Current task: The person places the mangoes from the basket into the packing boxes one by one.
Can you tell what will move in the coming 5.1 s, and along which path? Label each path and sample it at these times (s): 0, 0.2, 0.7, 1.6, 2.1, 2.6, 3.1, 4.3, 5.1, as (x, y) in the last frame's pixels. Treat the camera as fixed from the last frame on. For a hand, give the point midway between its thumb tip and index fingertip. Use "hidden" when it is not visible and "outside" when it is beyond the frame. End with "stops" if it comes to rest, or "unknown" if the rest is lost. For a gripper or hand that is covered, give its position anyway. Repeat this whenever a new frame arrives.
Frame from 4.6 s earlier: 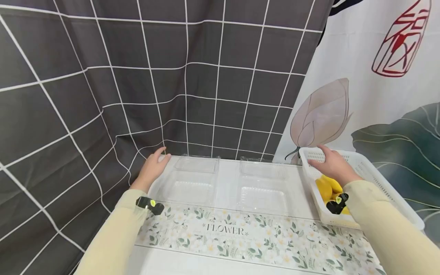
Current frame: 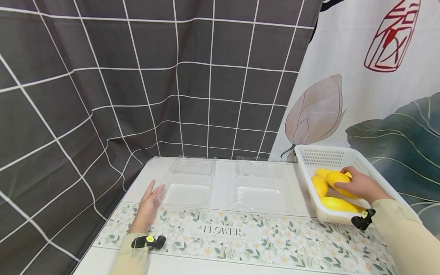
small yellow mango: (341, 182) (338, 180) (330, 174) (305, 168) (284, 168) (264, 171) (241, 173) (208, 184) (192, 187)
right hand: (343, 181) (340, 178) (330, 172) (305, 166) (285, 166) (265, 170) (242, 172) (209, 182) (192, 186)

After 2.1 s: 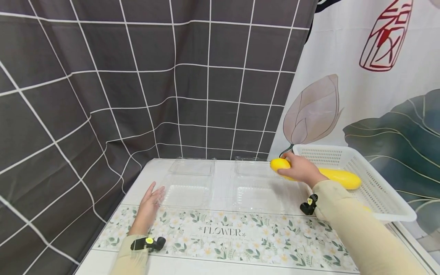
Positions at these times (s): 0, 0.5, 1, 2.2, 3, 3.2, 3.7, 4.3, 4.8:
small yellow mango: (283, 167) (263, 171) (240, 174) (207, 185) (191, 188) (188, 189) (186, 195) (185, 198) (186, 200)
right hand: (284, 166) (264, 169) (241, 172) (208, 183) (191, 187) (188, 188) (185, 195) stops

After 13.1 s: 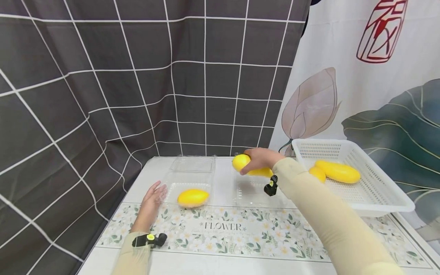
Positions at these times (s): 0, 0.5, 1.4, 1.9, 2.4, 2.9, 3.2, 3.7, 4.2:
long yellow mango: (252, 166) (227, 170) (192, 176) (187, 181) (187, 180) (187, 182) (186, 185) stops
right hand: (245, 166) (219, 169) (186, 177) (180, 180) (180, 180) (181, 180) (182, 182) (183, 179) (220, 163)

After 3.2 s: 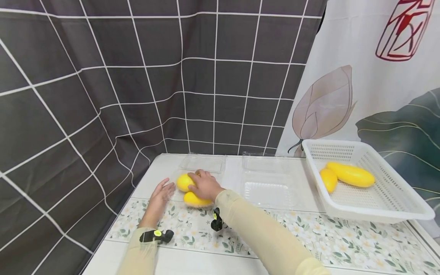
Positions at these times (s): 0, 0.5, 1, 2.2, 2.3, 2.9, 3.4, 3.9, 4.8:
left hand: (169, 183) (170, 184) (169, 183) (168, 181) (167, 180) (162, 179) stops
right hand: (190, 180) (191, 177) (228, 162) (223, 154) (223, 152) (220, 149) (215, 151) (214, 161) (213, 184)

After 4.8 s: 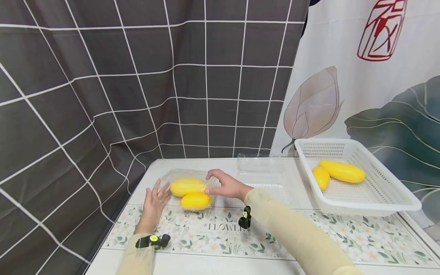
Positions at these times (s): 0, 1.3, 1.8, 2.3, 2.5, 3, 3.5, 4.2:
left hand: (155, 184) (170, 188) (170, 191) (162, 192) (162, 193) (165, 192) (165, 194) (159, 189)
right hand: (209, 187) (206, 198) (209, 191) (214, 194) (214, 196) (216, 196) (217, 196) (214, 192)

